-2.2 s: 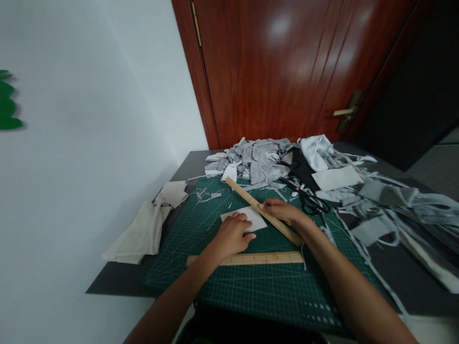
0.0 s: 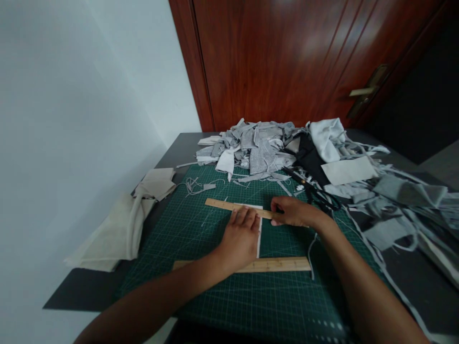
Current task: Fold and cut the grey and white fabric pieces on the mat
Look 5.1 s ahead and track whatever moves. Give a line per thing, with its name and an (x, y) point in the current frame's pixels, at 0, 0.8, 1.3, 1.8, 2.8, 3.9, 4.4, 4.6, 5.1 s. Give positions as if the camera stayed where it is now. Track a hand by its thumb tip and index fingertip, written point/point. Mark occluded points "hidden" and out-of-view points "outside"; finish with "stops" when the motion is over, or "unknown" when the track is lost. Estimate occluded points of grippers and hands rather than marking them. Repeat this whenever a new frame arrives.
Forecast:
wooden ruler: (257, 212) (253, 219) (252, 220) (253, 219) (253, 219) (253, 218) (253, 219) (252, 219) (250, 222)
left hand: (259, 234)/(261, 217) (268, 246)/(262, 225) (271, 247)/(259, 223) (272, 246)/(260, 224) (274, 249)/(260, 225) (275, 251)/(260, 224) (275, 252)/(260, 223) (275, 252)/(260, 223) (279, 258)/(260, 227)
right hand: (274, 223)/(274, 215) (273, 228)/(272, 222) (272, 226)/(273, 222) (273, 227)/(273, 222) (272, 225)/(274, 222) (271, 226)/(273, 221) (265, 195)/(266, 192) (261, 189)/(264, 186) (258, 194)/(263, 193)

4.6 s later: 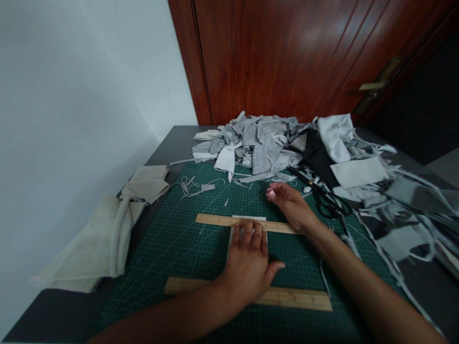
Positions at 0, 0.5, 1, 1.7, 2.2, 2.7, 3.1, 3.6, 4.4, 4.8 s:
small pink tailor's chalk: (272, 195) (268, 201) (268, 197) (265, 196) (266, 197) (250, 201) (236, 213) (233, 215) hidden hidden
right hand: (269, 192)/(270, 188) (264, 198)/(269, 196) (262, 195)/(266, 191) (260, 195)/(266, 193) (260, 197)/(265, 193) (247, 204)/(247, 200) (240, 213)/(236, 218) (239, 214)/(235, 221) (240, 216)/(237, 225) (247, 218)/(244, 225)

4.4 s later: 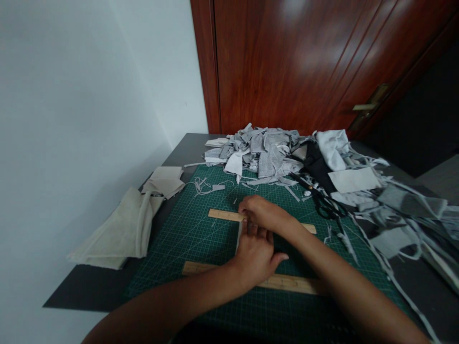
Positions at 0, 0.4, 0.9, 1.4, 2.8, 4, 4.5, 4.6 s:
wooden ruler: (262, 222) (261, 220) (261, 220) (261, 220) (262, 230) (264, 200) stops
white rectangular fabric piece: (255, 239) (255, 239) (255, 239) (255, 239) (254, 239) (237, 234) (236, 232) (240, 229)
left hand: (288, 256)/(270, 229) (288, 256)/(268, 228) (289, 257)/(269, 223) (289, 257)/(270, 223) (285, 281)/(280, 268) (255, 226)/(250, 218) (247, 225)/(234, 207) (250, 218)/(235, 205)
right hand: (247, 212)/(245, 220) (253, 214)/(250, 220) (264, 214)/(261, 217) (271, 210)/(266, 214) (272, 228)/(277, 220) (267, 204)/(272, 211) stops

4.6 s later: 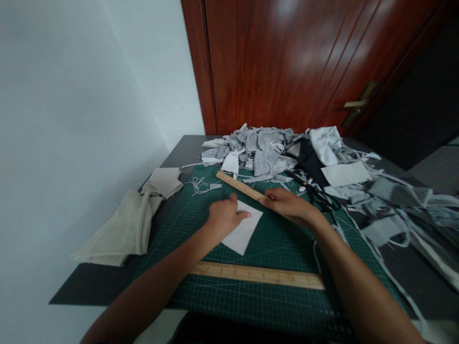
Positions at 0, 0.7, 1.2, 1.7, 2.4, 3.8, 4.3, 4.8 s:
wooden ruler: (260, 197) (255, 216) (253, 218) (254, 216) stops
white rectangular fabric piece: (237, 225) (245, 230) stops
left hand: (246, 214)/(232, 202) (256, 222)/(253, 214) (261, 228)/(259, 217) (268, 234)/(263, 220) (270, 235)/(263, 223) (272, 240)/(261, 220) stops
right hand: (262, 201)/(269, 208) (266, 224)/(268, 216) (272, 227)/(273, 218) (271, 224)/(275, 217) stops

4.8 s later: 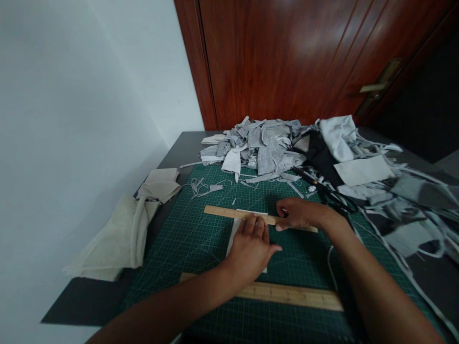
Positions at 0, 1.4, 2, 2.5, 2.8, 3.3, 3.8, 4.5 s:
left hand: (280, 250)/(266, 225) (259, 252)/(265, 242) (255, 259)/(265, 241) (255, 262)/(266, 241) (255, 263)/(266, 242) (255, 265)/(266, 244) (254, 264)/(267, 244) (235, 263)/(246, 248)
right hand: (280, 229)/(283, 220) (275, 231)/(282, 220) (269, 227)/(277, 218) (268, 230)/(276, 219) (269, 230)/(276, 220) (264, 227)/(276, 221) stops

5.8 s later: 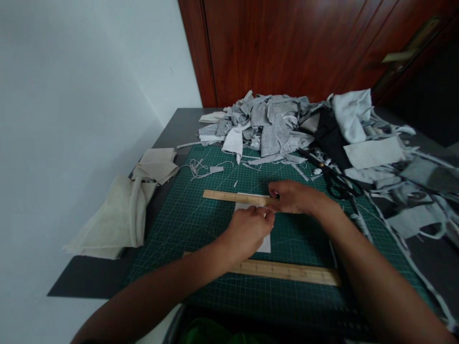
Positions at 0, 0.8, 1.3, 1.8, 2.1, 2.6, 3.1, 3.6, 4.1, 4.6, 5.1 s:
small pink tailor's chalk: hidden (280, 193) (279, 195) (280, 194) (280, 195) (280, 195) (282, 195) (287, 196) (288, 195) (288, 194) (294, 194)
left hand: (268, 224)/(269, 216) (266, 225)/(263, 214) (266, 226)/(259, 206) stops
right hand: (268, 207)/(275, 202) (272, 207)/(278, 203) (274, 207)/(279, 202) (274, 207)/(279, 203) (274, 208)/(279, 203) (275, 209)/(279, 203) (278, 212)/(281, 202) (284, 211)/(286, 203) (284, 211)/(286, 203) (287, 212)/(286, 202) (295, 213)/(293, 201)

